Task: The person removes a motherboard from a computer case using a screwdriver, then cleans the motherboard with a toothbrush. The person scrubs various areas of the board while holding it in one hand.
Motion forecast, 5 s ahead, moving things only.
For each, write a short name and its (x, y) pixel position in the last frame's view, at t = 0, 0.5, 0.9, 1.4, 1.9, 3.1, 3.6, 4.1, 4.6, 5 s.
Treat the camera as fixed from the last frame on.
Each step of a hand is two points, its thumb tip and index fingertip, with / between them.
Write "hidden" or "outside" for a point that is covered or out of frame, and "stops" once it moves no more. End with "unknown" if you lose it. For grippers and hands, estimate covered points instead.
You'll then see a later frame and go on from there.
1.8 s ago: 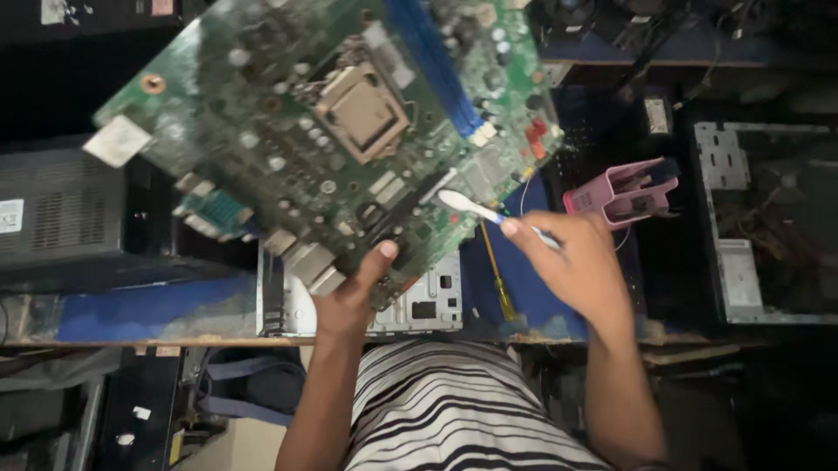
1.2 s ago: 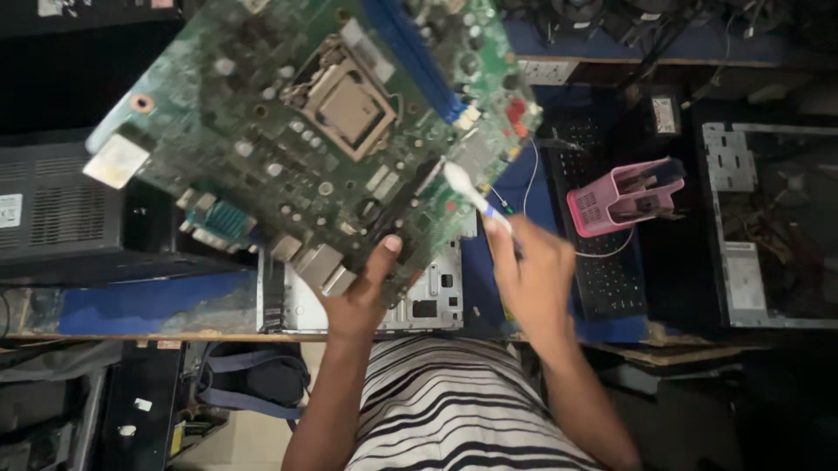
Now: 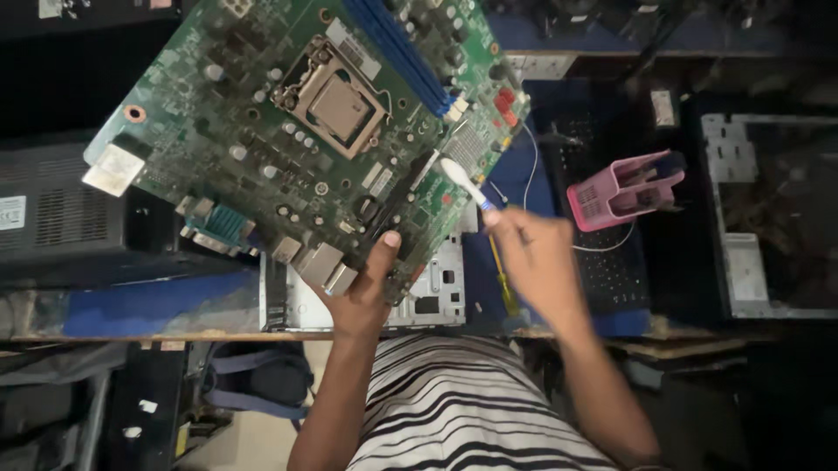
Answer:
green motherboard: (314, 124) (318, 122) (317, 120) (299, 114) (279, 110) (293, 114) (308, 119) (347, 121) (372, 118) (357, 117)
white and blue toothbrush: (487, 205) (477, 248) (468, 233) (477, 254) (472, 236) (476, 252) (471, 251) (512, 222) (519, 245) (478, 261)
left hand: (392, 236)/(360, 211) (390, 239)/(348, 209) (387, 241)/(358, 212) (382, 233)/(358, 205) (374, 231)/(354, 201) (379, 232)/(359, 197) (387, 235)/(365, 200) (409, 244)/(384, 213) (419, 242)/(396, 219) (411, 239)/(378, 204)
right hand: (486, 227)/(484, 235) (479, 256)/(478, 264) (478, 248)/(478, 256) (476, 260)/(478, 266) (480, 254)/(482, 268) (479, 275)/(483, 274) (487, 250)/(496, 242) (508, 227)/(529, 217) (513, 246)/(537, 231) (497, 264)/(520, 243)

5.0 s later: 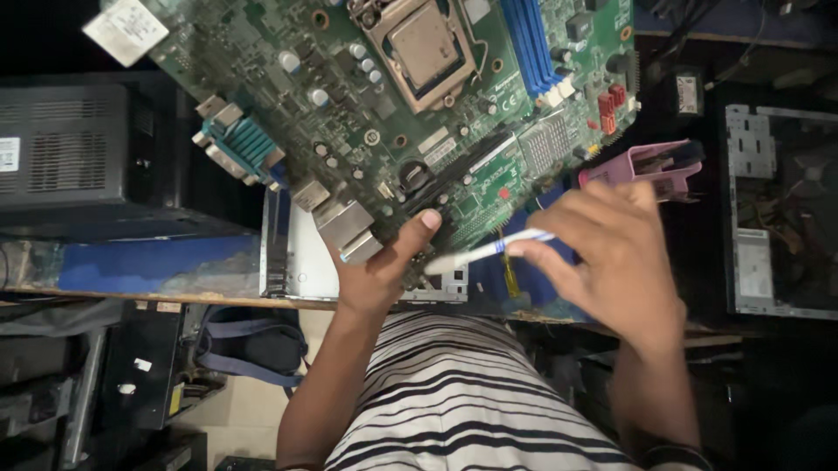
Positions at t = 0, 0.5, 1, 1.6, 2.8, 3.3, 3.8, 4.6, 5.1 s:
green motherboard: (382, 76) (387, 76) (387, 74) (396, 72) (362, 74) (373, 76) (378, 81) (376, 80) (362, 75)
white and blue toothbrush: (500, 245) (498, 248) (518, 227) (518, 232) (505, 264) (483, 287) (476, 302) (531, 256) (589, 213)
left hand: (431, 217)/(397, 176) (431, 216)/(404, 183) (430, 216)/(399, 174) (437, 216)/(409, 179) (406, 191)/(386, 156) (409, 189)/(396, 152) (413, 194)/(395, 150) (410, 198)/(393, 153) (419, 214)/(406, 181)
right hand: (521, 250)/(548, 228) (516, 246)/(541, 227) (514, 237)/(545, 224) (527, 245)/(554, 229) (508, 270)/(512, 276) (485, 290)/(492, 296) (486, 290)/(493, 297) (534, 254)/(535, 266) (599, 216)/(608, 218)

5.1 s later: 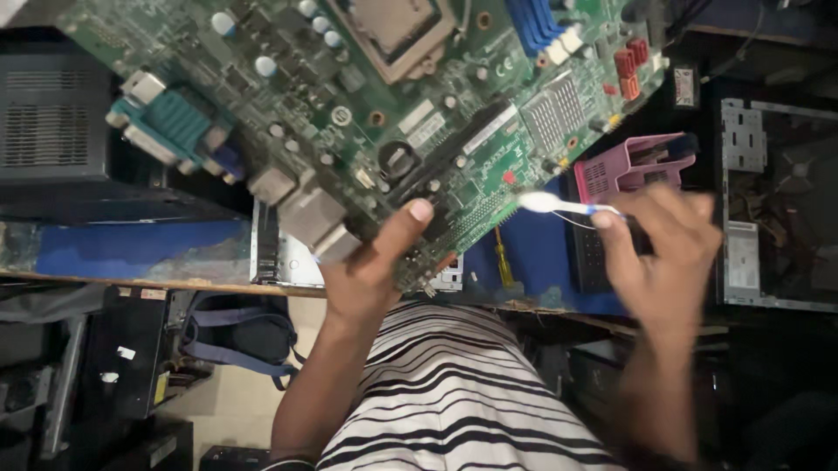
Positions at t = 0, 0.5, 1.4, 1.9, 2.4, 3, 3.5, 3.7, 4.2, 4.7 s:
green motherboard: (360, 59) (380, 64) (377, 55) (370, 56) (320, 46) (285, 63) (289, 67) (270, 72) (290, 80) (290, 87)
white and blue toothbrush: (592, 209) (592, 179) (567, 190) (565, 177) (566, 180) (552, 208) (569, 192) (548, 207) (559, 172) (535, 228)
left hand: (419, 209)/(405, 173) (436, 216)/(407, 177) (434, 205)/(403, 170) (432, 204)/(405, 168) (409, 202)/(408, 174) (377, 197)/(393, 171) (385, 203)/(413, 188) (393, 213)/(419, 193) (418, 219)/(424, 198) (424, 221)/(449, 205)
right hand: (602, 212)/(611, 215) (600, 189)/(619, 170) (582, 187)/(612, 170) (561, 185)/(596, 179) (557, 198)/(582, 198) (565, 204)/(572, 211) (579, 192)/(582, 200) (567, 197)/(568, 202) (569, 177)/(572, 186) (544, 230)/(542, 230)

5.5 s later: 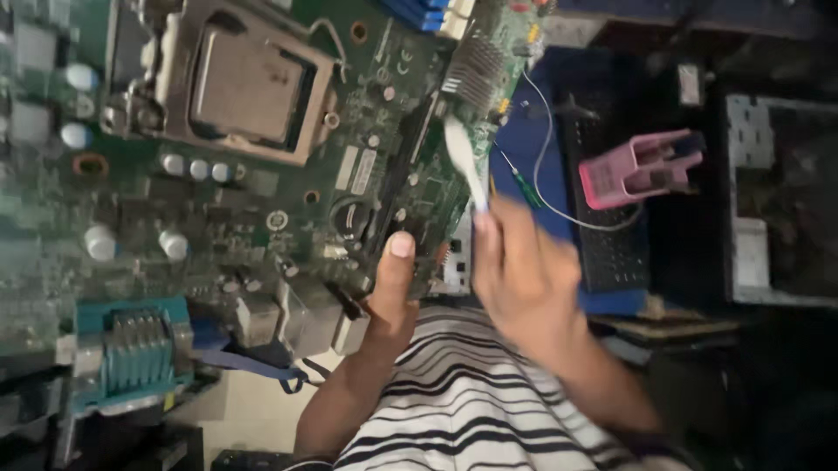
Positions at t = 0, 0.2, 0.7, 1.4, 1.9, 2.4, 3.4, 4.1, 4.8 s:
green motherboard: (223, 131) (176, 121) (208, 63) (262, 63) (276, 74) (287, 90) (303, 120) (320, 118) (328, 126)
white and blue toothbrush: (481, 207) (472, 254) (546, 325) (572, 258) (576, 251) (543, 278) (569, 245) (577, 241) (608, 239)
left hand: (400, 242)/(434, 224) (377, 236)/(410, 208) (306, 244)/(365, 207) (345, 249)/(368, 206) (350, 251)/(376, 221) (339, 254)/(382, 217) (347, 257)/(348, 222) (335, 249)/(332, 215) (340, 253)/(340, 219)
right hand: (481, 225)/(485, 213) (478, 262)/(484, 252) (543, 327)/(534, 317) (561, 265)/(562, 249) (577, 251)/(570, 248) (567, 263)/(562, 245) (567, 252)/(561, 238) (575, 246)/(575, 240) (615, 229)/(610, 225)

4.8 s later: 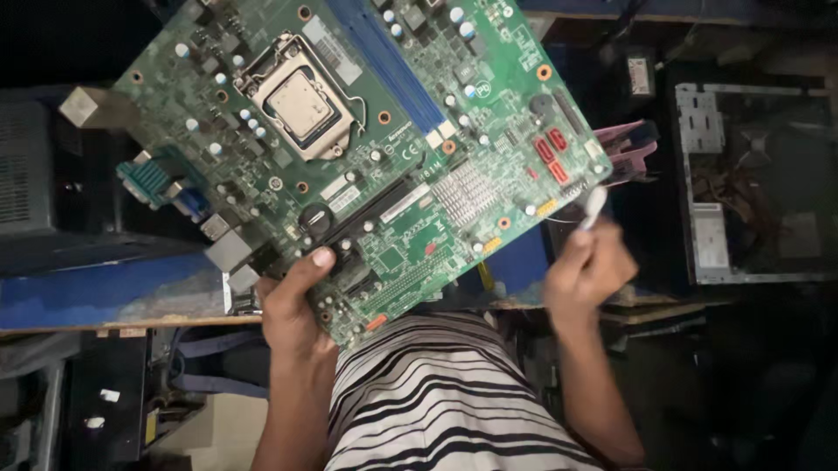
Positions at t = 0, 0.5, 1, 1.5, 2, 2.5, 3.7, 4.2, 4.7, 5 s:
green motherboard: (308, 133) (298, 118) (299, 179) (301, 207) (267, 210) (268, 150) (287, 147) (266, 169) (295, 190) (278, 193)
white and blue toothbrush: (585, 226) (508, 261) (489, 240) (486, 254) (516, 242) (581, 203) (564, 205) (503, 249) (456, 223) (445, 239)
left hand: (327, 256)/(326, 223) (346, 249)/(360, 225) (401, 274)/(427, 260) (414, 295)/(443, 282) (390, 292)/(419, 272) (342, 268)/(369, 238) (344, 265)/(351, 233) (367, 268)/(391, 244) (406, 276)/(434, 255) (407, 277)/(431, 250)
right hand: (591, 217)/(588, 213) (507, 266)/(506, 256) (483, 250)/(475, 260) (494, 254)/(475, 280) (532, 250)/(503, 265) (606, 209)/(599, 188) (577, 207)/(604, 190) (513, 259)/(514, 258) (462, 259)/(467, 230) (439, 270)/(451, 229)

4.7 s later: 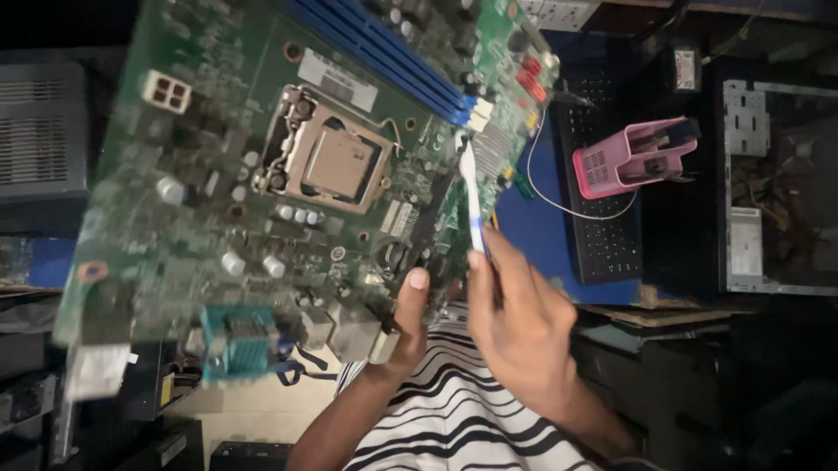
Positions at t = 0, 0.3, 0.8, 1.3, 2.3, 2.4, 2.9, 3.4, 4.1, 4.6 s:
green motherboard: (308, 181) (291, 184) (245, 178) (254, 155) (293, 144) (287, 143) (296, 139) (291, 139) (288, 146) (292, 154)
white and blue toothbrush: (475, 224) (463, 242) (464, 274) (527, 219) (592, 207) (561, 225) (586, 223) (600, 220) (542, 242) (537, 216)
left hand: (419, 274)/(448, 252) (420, 276)/(445, 248) (384, 260)/(414, 239) (355, 268)/(375, 231) (344, 265)/(352, 233) (343, 266)/(352, 236) (346, 263)/(359, 236) (346, 261)/(350, 229) (365, 270)/(391, 246) (371, 269)/(402, 249)
right hand: (479, 261)/(486, 232) (455, 273)/(470, 232) (474, 308)/(477, 268) (549, 238)/(547, 209) (593, 218)/(599, 210) (585, 224)/(590, 217) (589, 237)/(590, 228) (596, 243)/(601, 229) (554, 256)/(554, 229) (528, 246)/(538, 222)

